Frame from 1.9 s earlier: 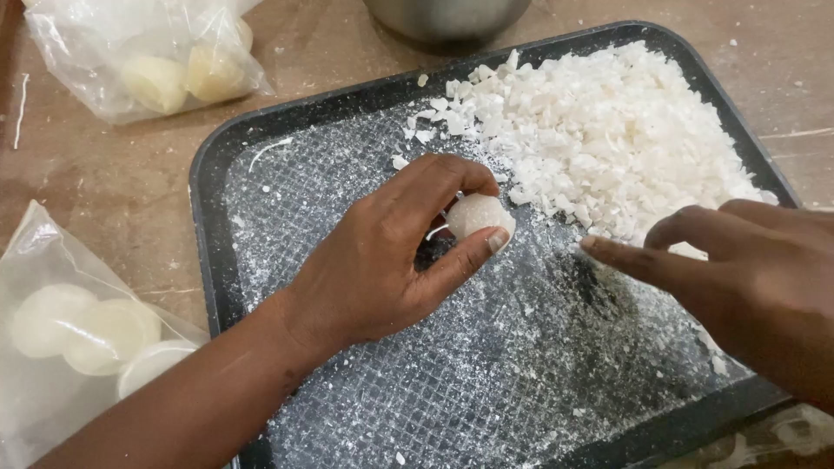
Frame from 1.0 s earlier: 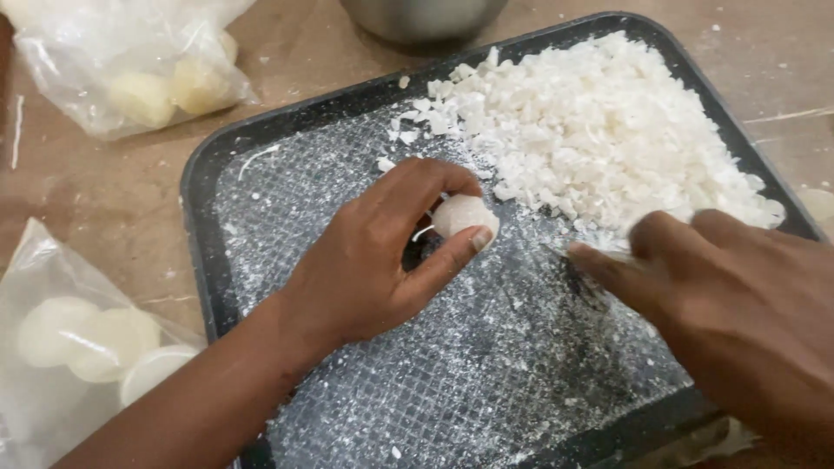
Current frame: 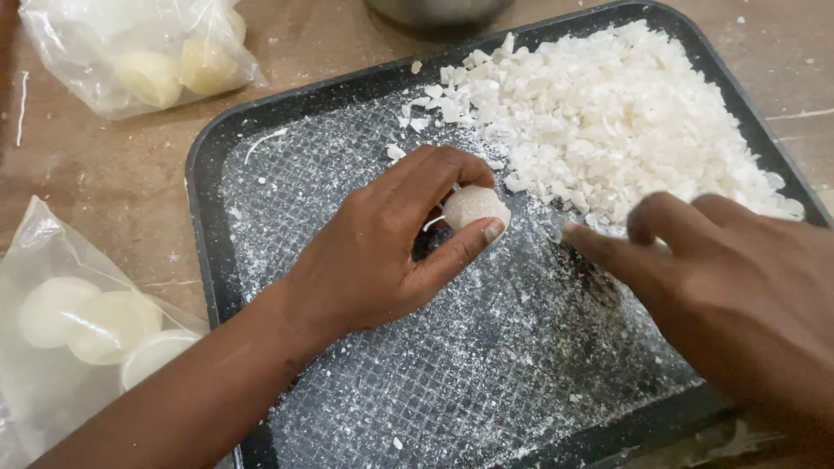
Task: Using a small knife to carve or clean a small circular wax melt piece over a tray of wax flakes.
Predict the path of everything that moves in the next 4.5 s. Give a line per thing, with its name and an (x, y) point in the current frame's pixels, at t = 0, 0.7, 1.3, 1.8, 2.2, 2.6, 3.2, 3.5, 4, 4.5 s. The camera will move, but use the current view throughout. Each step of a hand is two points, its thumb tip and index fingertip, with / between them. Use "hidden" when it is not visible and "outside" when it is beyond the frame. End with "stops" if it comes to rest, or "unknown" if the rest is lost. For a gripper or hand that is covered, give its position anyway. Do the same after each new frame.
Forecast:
small round white wax piece with wick: (476, 207) (481, 209) (484, 222) (488, 238) (491, 258) (485, 243) (492, 252) stops
small metal knife: hidden (634, 240) (583, 249) (544, 256) (542, 264) (539, 261) (533, 255) (533, 262) (536, 259) (528, 248)
left hand: (496, 229)/(487, 182) (505, 234)/(494, 190) (506, 251)/(493, 196) (504, 285)/(504, 210) (506, 317)/(504, 233) (506, 274)/(500, 216) (508, 293)/(492, 235) (502, 298)/(493, 237) stops
right hand: (654, 277)/(582, 235) (629, 279)/(556, 231) (614, 288)/(550, 245) (586, 302)/(555, 249) (603, 319)/(558, 260) (618, 308)/(554, 256) (617, 309)/(549, 257) (614, 314)/(554, 265) (634, 313)/(561, 262) (614, 341)/(546, 273)

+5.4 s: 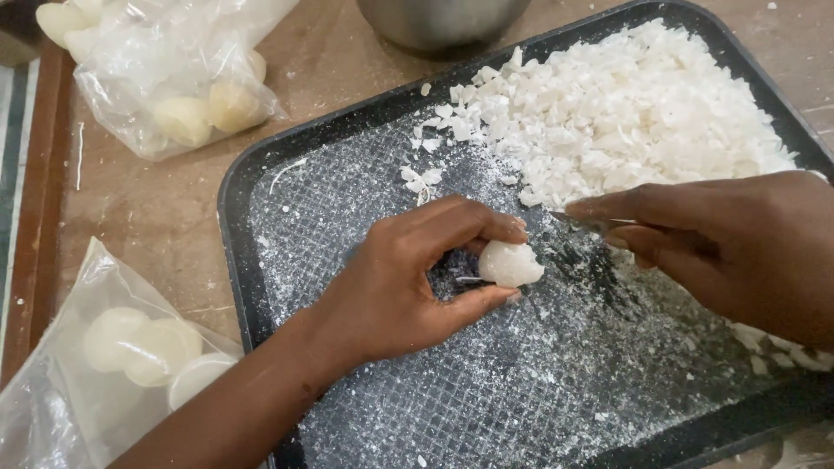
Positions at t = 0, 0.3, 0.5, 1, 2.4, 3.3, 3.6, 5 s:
small round white wax piece with wick: (509, 264) (508, 263) (512, 265) (517, 272) (521, 272) (524, 267) (525, 260) (527, 254)
small metal knife: (593, 220) (579, 268) (578, 281) (580, 283) (579, 274) (589, 279) (581, 277) (570, 261)
left hand: (514, 299)/(519, 238) (511, 296)/(519, 243) (522, 301)/(520, 244) (525, 313)/(518, 257) (537, 313)/(521, 259) (531, 298)/(524, 253) (528, 294)/(534, 241) (527, 287)/(524, 238)
right hand: (624, 257)/(586, 219) (609, 296)/(602, 271) (611, 313)/(601, 281) (659, 341)/(608, 275) (639, 385)/(603, 267) (619, 314)/(608, 288) (641, 321)/(605, 277) (636, 327)/(606, 260)

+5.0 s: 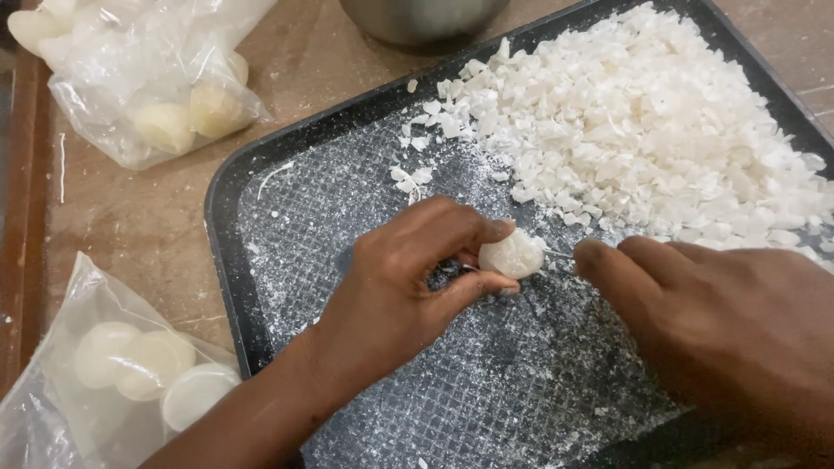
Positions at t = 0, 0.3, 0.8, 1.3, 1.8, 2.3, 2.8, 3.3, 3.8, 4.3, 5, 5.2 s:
small round white wax piece with wick: (512, 254) (516, 254) (521, 261) (539, 252) (528, 239) (531, 236) (527, 253) (527, 254) (524, 255) stops
small metal knife: (563, 255) (566, 253) (573, 269) (562, 250) (566, 242) (540, 255) (552, 259) (553, 257) (542, 255) (534, 254) stops
left hand: (513, 288)/(509, 238) (519, 290)/(512, 234) (510, 291)/(523, 235) (530, 285)/(547, 220) (531, 269)/(527, 215) (531, 262)/(540, 213) (523, 271)/(541, 227) (526, 279)/(540, 228) (521, 283)/(533, 230) stops
right hand: (630, 320)/(599, 253) (592, 277)/(594, 275) (601, 300)/(593, 279) (608, 289)/(582, 252) (611, 268)/(568, 214) (609, 281)/(568, 256) (585, 288)/(587, 276) (596, 292)/(589, 272) (602, 289)/(566, 253) (590, 285)/(557, 257) (565, 278)/(573, 287) (566, 280)/(577, 285)

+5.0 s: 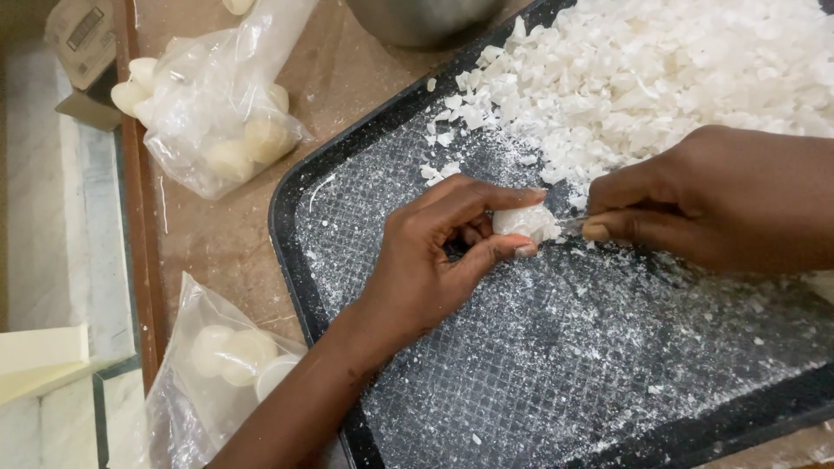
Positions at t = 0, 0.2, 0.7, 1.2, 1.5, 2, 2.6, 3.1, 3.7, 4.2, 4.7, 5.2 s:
small round white wax piece with wick: (526, 223) (526, 223) (531, 242) (536, 244) (536, 241) (541, 246) (542, 247) (545, 247) (552, 255) (551, 254) (545, 255) (539, 244)
small metal knife: (572, 225) (575, 224) (584, 242) (561, 281) (615, 242) (608, 227) (601, 238) (597, 244) (601, 252) (609, 243) (601, 255) (624, 271)
left hand: (530, 252)/(540, 200) (529, 250)/(538, 199) (527, 260)/(545, 220) (527, 261)/(548, 220) (522, 252)/(546, 211) (528, 257)/(558, 221) (535, 263)/(562, 229) (537, 258)/(567, 230) (545, 269)/(576, 239) (546, 267)/(576, 238) (541, 255)/(565, 245) (544, 270)/(569, 226)
right hand: (606, 241)/(623, 249) (609, 243)/(631, 246) (623, 256)/(625, 252) (650, 274)/(601, 258) (669, 256)/(655, 232) (669, 256)/(654, 231) (678, 254)/(632, 232) (680, 262)/(627, 232) (669, 275)/(600, 248) (677, 260)/(615, 239) (675, 256)/(626, 234) (684, 290)/(680, 266)

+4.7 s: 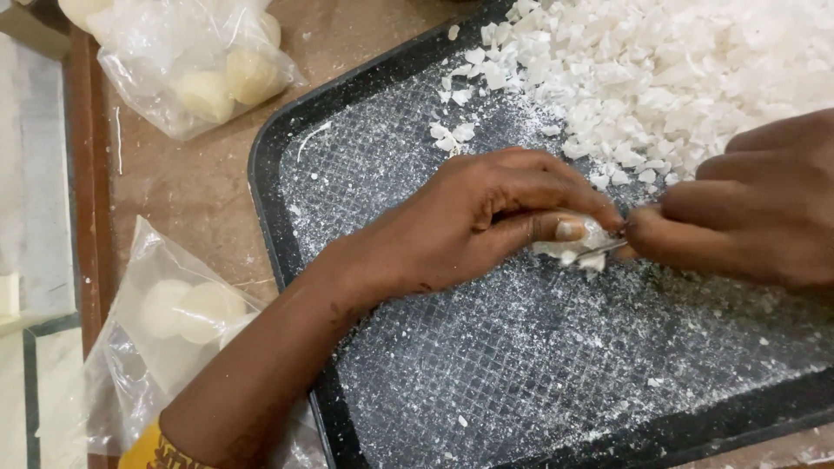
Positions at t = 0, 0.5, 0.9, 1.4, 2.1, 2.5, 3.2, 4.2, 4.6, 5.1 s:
small metal knife: (607, 248) (630, 265) (655, 211) (657, 218) (657, 225) (651, 229) (648, 227) (643, 295) (641, 230) (630, 292)
left hand: (581, 233)/(603, 225) (581, 250)/(608, 206) (579, 261)/(603, 192) (577, 255)/(613, 196) (586, 256)/(613, 211) (584, 259)/(609, 213) (583, 260)/(612, 219) (582, 257)/(608, 195) (581, 260)/(604, 195) (580, 264)/(604, 203)
right hand: (684, 253)/(634, 228) (691, 287)/(686, 263) (706, 233)/(729, 223) (712, 244)/(738, 233) (697, 267)/(705, 243) (699, 264)/(695, 241) (706, 274)/(704, 249) (713, 330)/(689, 287) (711, 280)/(712, 251) (694, 326)/(668, 286)

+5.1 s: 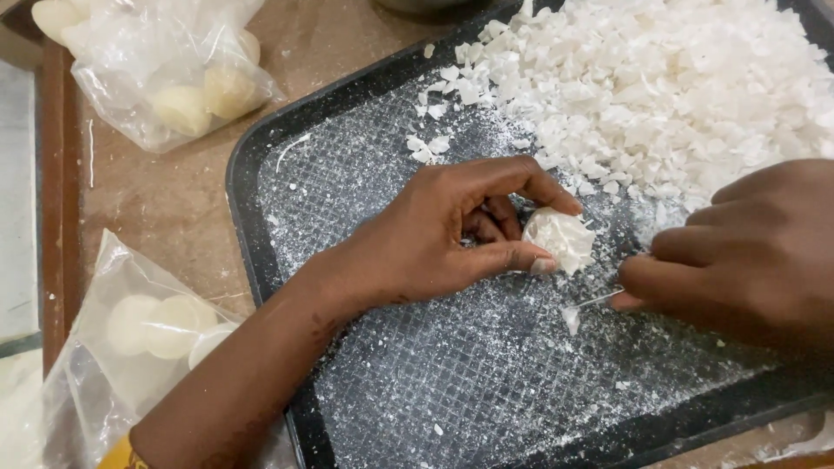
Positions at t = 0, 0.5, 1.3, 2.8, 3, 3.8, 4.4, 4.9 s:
small round white wax piece with wick: (559, 240) (559, 238) (556, 230) (564, 255) (567, 255) (563, 256) (560, 259) (563, 262)
small metal knife: (598, 300) (608, 265) (624, 225) (581, 262) (578, 261) (574, 264) (569, 262) (569, 278)
left hand: (551, 270)/(572, 213) (547, 266)/(572, 209) (546, 257)/(580, 208) (555, 281)/(574, 243) (562, 282)/(578, 240) (560, 283)/(579, 242) (555, 285)/(577, 244) (547, 291)/(580, 246)
right hand: (656, 331)/(632, 293) (648, 295)/(635, 244) (664, 251)/(701, 241) (629, 293)/(636, 267) (627, 291)/(648, 270) (612, 301)/(619, 275) (612, 294)/(608, 271) (624, 298)/(611, 263)

